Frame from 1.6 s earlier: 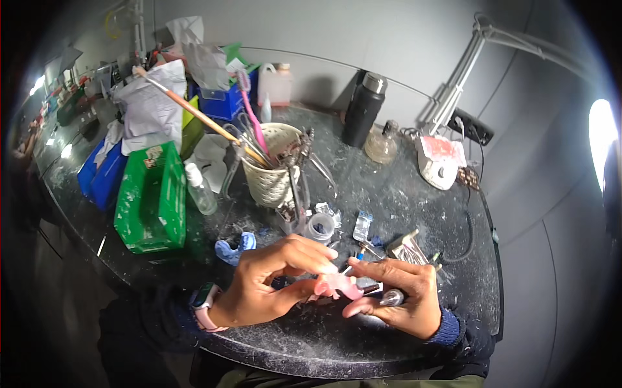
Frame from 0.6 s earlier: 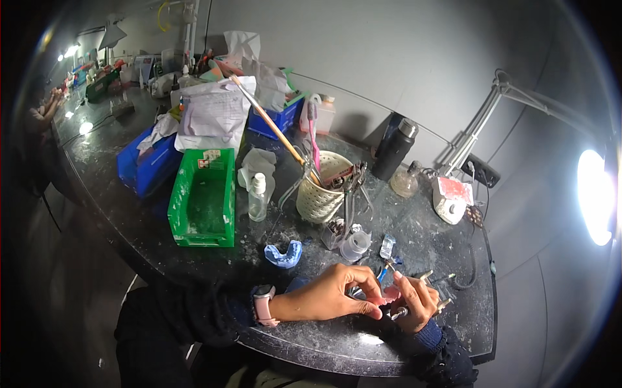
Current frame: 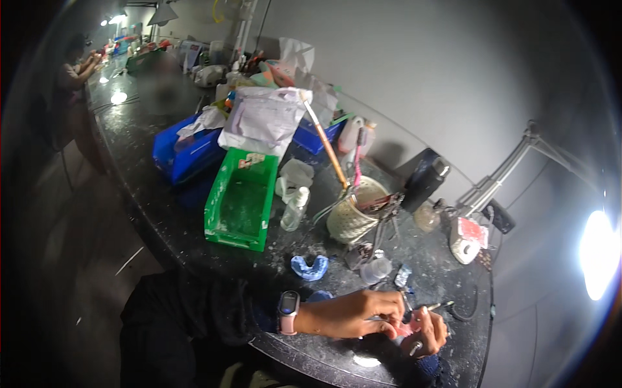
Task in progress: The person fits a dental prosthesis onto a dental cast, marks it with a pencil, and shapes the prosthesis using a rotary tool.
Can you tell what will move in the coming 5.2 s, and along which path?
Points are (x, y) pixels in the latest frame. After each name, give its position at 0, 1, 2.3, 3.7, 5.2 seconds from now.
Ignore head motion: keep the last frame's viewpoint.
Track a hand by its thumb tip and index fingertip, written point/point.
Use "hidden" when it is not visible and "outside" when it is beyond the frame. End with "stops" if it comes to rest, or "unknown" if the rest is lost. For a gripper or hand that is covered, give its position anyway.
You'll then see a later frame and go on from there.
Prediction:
pink partial denture: (407, 329) (389, 336) (394, 321) (410, 310) (381, 318)
blue full-palate dental cast: (320, 297) (320, 297) (320, 297) (320, 297) (378, 321)
rotary handpiece: (416, 347) (408, 349) (410, 346) (430, 331) (411, 343)
left hand: (392, 335)/(394, 326) (377, 345)/(381, 333) (375, 345)/(394, 323) (378, 297)/(384, 270) (379, 332)/(386, 303)
right hand: (414, 320)/(422, 305) (401, 329)/(409, 322) (398, 324)/(407, 311) (414, 308)/(431, 296) (392, 322)/(405, 311)

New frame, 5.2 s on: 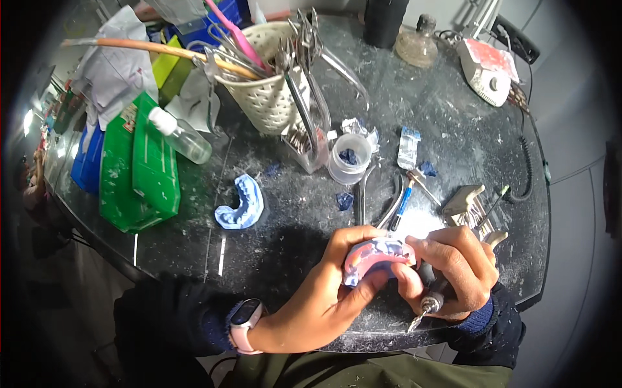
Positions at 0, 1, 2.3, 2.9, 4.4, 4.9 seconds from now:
pink partial denture: (376, 258) (386, 282) (378, 299) (384, 300) (386, 315) (398, 293)
blue full-palate dental cast: (375, 260) (381, 264) (379, 278) (384, 280) (363, 308) (379, 291)
rotary handpiece: (433, 300) (470, 294) (438, 296) (448, 294) (424, 327) (450, 294)
left hand: (380, 280)/(380, 225) (363, 307)/(376, 236) (379, 314)/(388, 263) (369, 323)/(375, 249) (382, 329)/(391, 277) (382, 319)/(395, 235)
right hand: (398, 260)/(415, 237) (406, 296)/(435, 220) (406, 291)/(401, 242) (406, 290)/(412, 242) (410, 313)/(380, 282) (424, 297)/(396, 257)

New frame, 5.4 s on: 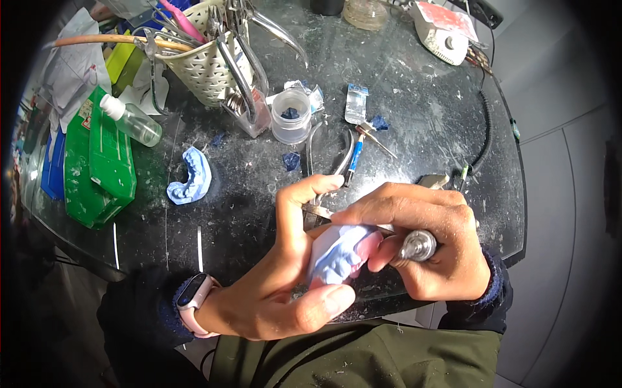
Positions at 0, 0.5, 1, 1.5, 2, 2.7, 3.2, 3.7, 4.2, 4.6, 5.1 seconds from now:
pink partial denture: (363, 252) (322, 247) (329, 260) (331, 270) (332, 276) (337, 224) (333, 222) (303, 184) (302, 161) (292, 163) (310, 185)
blue full-palate dental cast: (340, 254) (332, 232) (331, 246) (323, 253) (320, 256) (330, 236) (327, 236) (297, 202) (293, 181) (287, 183) (304, 208)
rotary handpiece: (419, 245) (428, 244) (410, 258) (403, 261) (402, 262) (416, 240) (410, 243) (523, 183) (463, 197) (437, 129) (472, 165)
short blue pencil: (355, 157) (355, 157) (355, 157) (355, 157) (355, 157) (355, 157) (355, 157) (355, 157) (355, 157) (355, 157) (392, 160)
beige bur holder stand: (434, 183) (434, 183) (434, 183) (434, 183) (434, 183) (434, 183) (434, 183) (434, 183) (440, 212) (427, 154) (431, 156)
left hand: (346, 294)/(325, 170) (318, 266)/(317, 198) (333, 282)/(318, 226) (318, 285)/(310, 217) (306, 281)/(304, 219) (291, 238)/(330, 218) (289, 222)/(334, 215) (236, 175)/(304, 188) (233, 154)/(307, 174) (233, 153)/(306, 171) (237, 164)/(319, 189)
right hand: (402, 248)/(349, 215) (363, 256)/(356, 196) (353, 277)/(348, 211) (367, 280)/(347, 214) (368, 277)/(344, 215) (353, 280)/(365, 198) (353, 274)/(360, 201) (537, 223)/(531, 116) (460, 188)/(474, 182) (439, 135)/(436, 122) (393, 160)/(387, 151)

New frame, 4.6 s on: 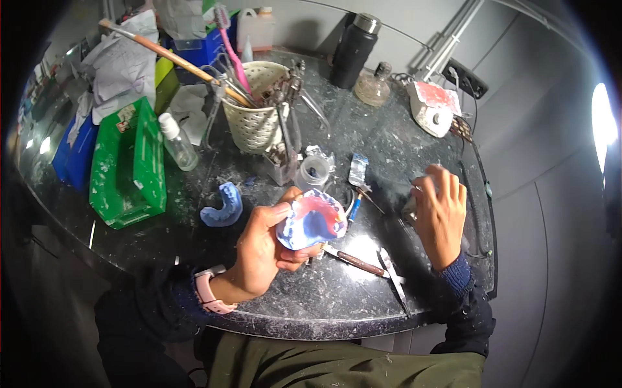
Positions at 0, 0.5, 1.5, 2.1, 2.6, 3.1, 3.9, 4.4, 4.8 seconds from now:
pink partial denture: (319, 207) (328, 224) (338, 273) (339, 273) (343, 278) (334, 274) (335, 273) (344, 263) (337, 258)
blue full-palate dental cast: (313, 220) (322, 240) (325, 288) (328, 289) (328, 290) (322, 290) (323, 288) (336, 271) (336, 260)
rotary handpiece: (420, 191) (444, 217) stops
short blue pencil: (355, 207) (385, 212) (352, 276) (357, 268) (362, 283) (345, 276) (344, 277) (398, 226) (372, 240)
beige bur holder stand: (410, 210) (415, 213) (425, 217) stops
left hand: (279, 192)/(325, 214) (281, 201)/(330, 229) (317, 244)/(353, 266) (317, 246)/(350, 267) (320, 249)/(344, 276) (318, 245)/(348, 272) (320, 245)/(349, 272) (319, 230)/(349, 255) (321, 252)/(343, 236)
right hand: (421, 196)/(420, 186) (385, 213)/(382, 206) (357, 288)/(358, 274) (360, 284)/(361, 270) (365, 297)/(367, 283) (350, 294)/(353, 284) (349, 290)/(352, 277) (398, 246)/(381, 211) (351, 280)/(353, 231)

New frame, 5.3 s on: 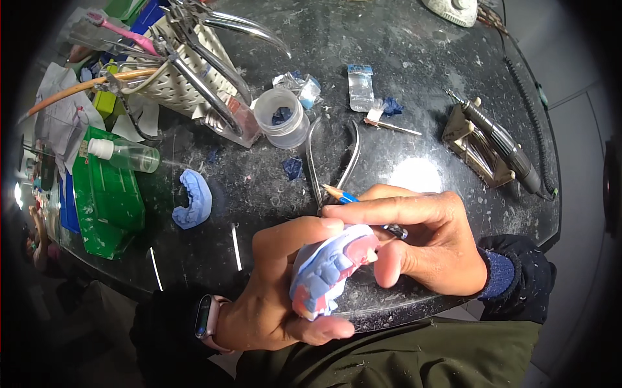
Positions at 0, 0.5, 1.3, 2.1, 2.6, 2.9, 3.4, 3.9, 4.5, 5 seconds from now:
pink partial denture: (345, 264) (345, 261) (314, 242) (319, 266) (337, 261) (347, 253) (352, 251) (341, 269) (310, 272) (323, 263)
blue full-palate dental cast: (328, 270) (328, 268) (311, 265) (308, 272) (323, 272) (325, 274) (335, 272) (329, 283) (320, 281) (325, 272)
short blue pencil: (358, 206) (354, 204) (356, 205) (358, 210) (356, 189) (347, 197) (349, 200) (357, 199) (440, 181) (436, 202)
left hand: (347, 340)/(324, 219) (349, 347)/(325, 220) (312, 257)/(319, 236) (300, 277)/(302, 226) (291, 312)/(304, 199) (294, 323)/(293, 209) (305, 330)/(297, 220) (296, 343)/(311, 235) (246, 304)/(317, 209) (274, 320)/(315, 210)
right hand: (377, 289)/(332, 206) (372, 264)/(330, 219) (343, 291)/(330, 217) (343, 301)/(327, 231) (354, 294)/(328, 208) (363, 274)/(325, 216) (365, 250)/(328, 233) (369, 281)/(332, 227) (462, 209)/(399, 115) (436, 210)/(401, 180)

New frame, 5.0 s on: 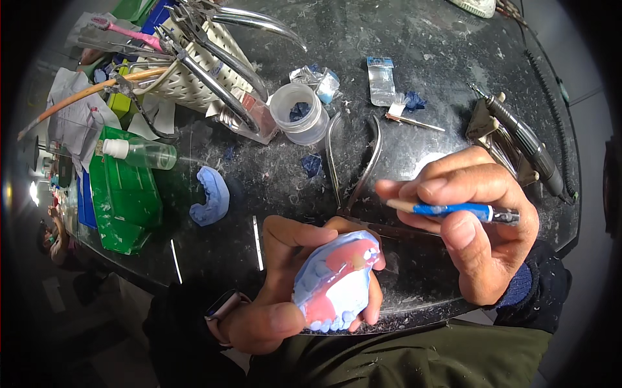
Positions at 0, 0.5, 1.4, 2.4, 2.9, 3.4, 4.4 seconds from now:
pink partial denture: (333, 272) (346, 282) (339, 282) (359, 300) (345, 299) (341, 298) (343, 320)
blue full-palate dental cast: (335, 281) (331, 287) (334, 291) (341, 296) (338, 302) (335, 309) (329, 290)
short blue pencil: (455, 210) (460, 303) (415, 295) (400, 231) (400, 234) (426, 264) (406, 341)
left hand: (282, 329)/(327, 215) (312, 369)/(319, 228) (326, 352)/(316, 233) (287, 316)/(348, 272) (282, 299)/(366, 261) (279, 287)/(377, 244) (322, 301)/(362, 258)
right hand: (454, 221)/(418, 185) (418, 321)/(416, 298) (379, 310)/(382, 282) (370, 323)/(364, 251) (370, 327)/(364, 256) (410, 341)/(380, 246) (427, 374)/(418, 345)

